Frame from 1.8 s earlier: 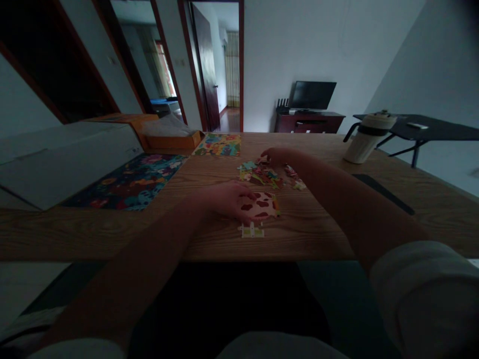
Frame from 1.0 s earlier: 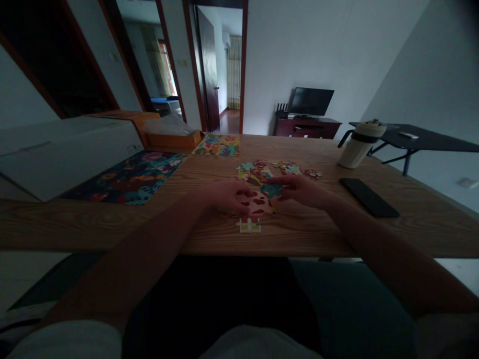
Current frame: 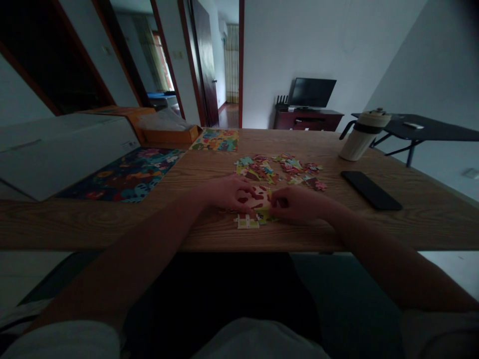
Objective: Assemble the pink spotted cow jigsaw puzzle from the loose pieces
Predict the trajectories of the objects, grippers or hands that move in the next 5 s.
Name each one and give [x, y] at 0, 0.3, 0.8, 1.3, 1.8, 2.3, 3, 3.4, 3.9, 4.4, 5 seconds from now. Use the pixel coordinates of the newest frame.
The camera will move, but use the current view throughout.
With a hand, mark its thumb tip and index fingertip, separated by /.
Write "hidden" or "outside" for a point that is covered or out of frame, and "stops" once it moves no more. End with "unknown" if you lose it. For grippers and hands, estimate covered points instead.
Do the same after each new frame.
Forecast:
green puzzle piece: [265, 212] [267, 217] [268, 218] [270, 217] [241, 220] [231, 220] [225, 222] [223, 221] [225, 221] [230, 221] [237, 228]
left hand: [253, 213]/[257, 200] [253, 213]/[258, 199] [254, 214]/[258, 199] [254, 210]/[258, 197] [240, 193]/[242, 188] [241, 194]/[243, 189] [242, 194]/[244, 188] [243, 195]/[244, 189] [244, 196]/[245, 191] [241, 185]/[242, 179] [236, 243]/[236, 229]
right hand: [271, 214]/[276, 214] [274, 228]/[271, 215] [272, 230]/[274, 216] [271, 231]/[272, 215] [244, 231]/[243, 215] [245, 224]/[234, 217] [229, 231]/[222, 214] [228, 231]/[221, 212] [230, 230]/[223, 213] [236, 227]/[233, 220] [258, 181]/[258, 179]

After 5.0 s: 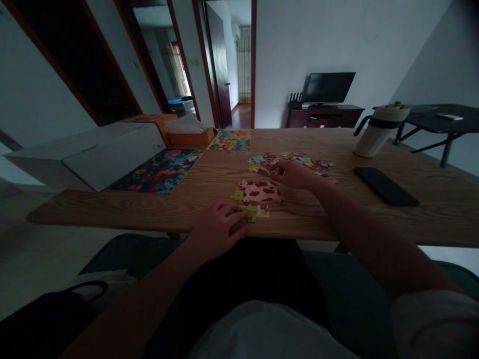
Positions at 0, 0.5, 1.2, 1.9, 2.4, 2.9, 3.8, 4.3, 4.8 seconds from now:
green puzzle piece: [249, 214] [246, 210] [253, 181] [251, 182] [251, 182] [256, 177] stops
left hand: [248, 229]/[248, 218] [240, 207]/[241, 206] [246, 179]/[249, 177] [250, 183]/[255, 185] [250, 183]/[254, 187] [237, 194]/[239, 177] [243, 186]/[242, 179] stops
right hand: [269, 176]/[269, 175] [270, 173]/[270, 174] [264, 197]/[259, 192] [264, 197]/[255, 186] [259, 196]/[251, 193] [300, 141]/[297, 139] [325, 154]/[324, 155] [327, 162]/[329, 157] [318, 162]/[321, 153]

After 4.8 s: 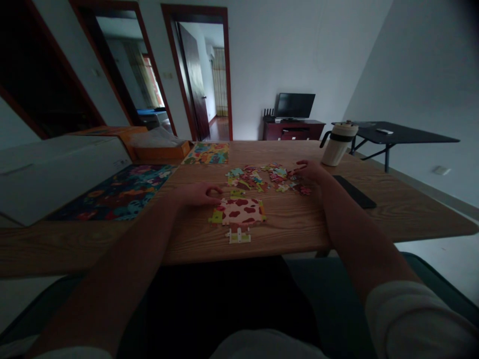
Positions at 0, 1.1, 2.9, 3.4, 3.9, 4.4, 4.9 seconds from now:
light blue puzzle piece: [237, 172] [237, 172] [237, 172] [237, 172] [236, 174] [246, 162] [269, 171]
right hand: [294, 173]/[296, 164] [268, 177]/[266, 172] [260, 181]/[261, 176] [258, 181]/[259, 176] [245, 178]/[235, 174] [253, 160]/[253, 164] [266, 175]/[264, 169]

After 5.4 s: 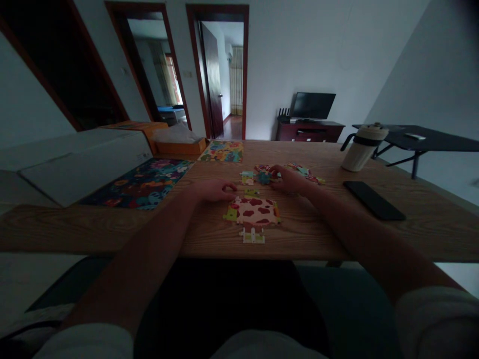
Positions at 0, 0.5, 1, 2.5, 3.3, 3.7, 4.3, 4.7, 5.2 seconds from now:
green and brown puzzle piece: [275, 177] [290, 158] [304, 159] [288, 215] [280, 243] [310, 232] hidden hidden hidden
yellow-green puzzle piece: hidden hidden hidden hidden hidden hidden hidden [287, 183] [283, 173]
right hand: [273, 185]/[269, 172] [292, 166]/[293, 151] [301, 167]/[308, 154] [295, 223]/[289, 213] [279, 263]/[275, 236] [316, 244]/[306, 227] unknown

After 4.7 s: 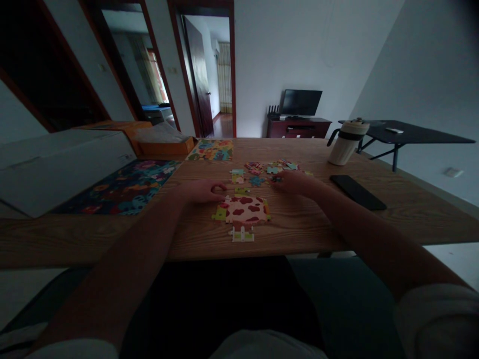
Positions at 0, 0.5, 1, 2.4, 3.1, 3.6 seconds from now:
yellow-green puzzle piece: [276, 179] [272, 170] [276, 162] [265, 176] [237, 174] [234, 190]
left hand: [226, 200]/[226, 190] [226, 199]/[228, 191] [226, 199]/[228, 189] [226, 199]/[227, 190] [232, 182]/[233, 170] [228, 193]/[230, 184]
right hand: [271, 182]/[274, 181] [266, 177]/[267, 166] [281, 159]/[270, 167] [266, 173]/[275, 181] [245, 172]/[246, 183] [249, 173]/[249, 179]

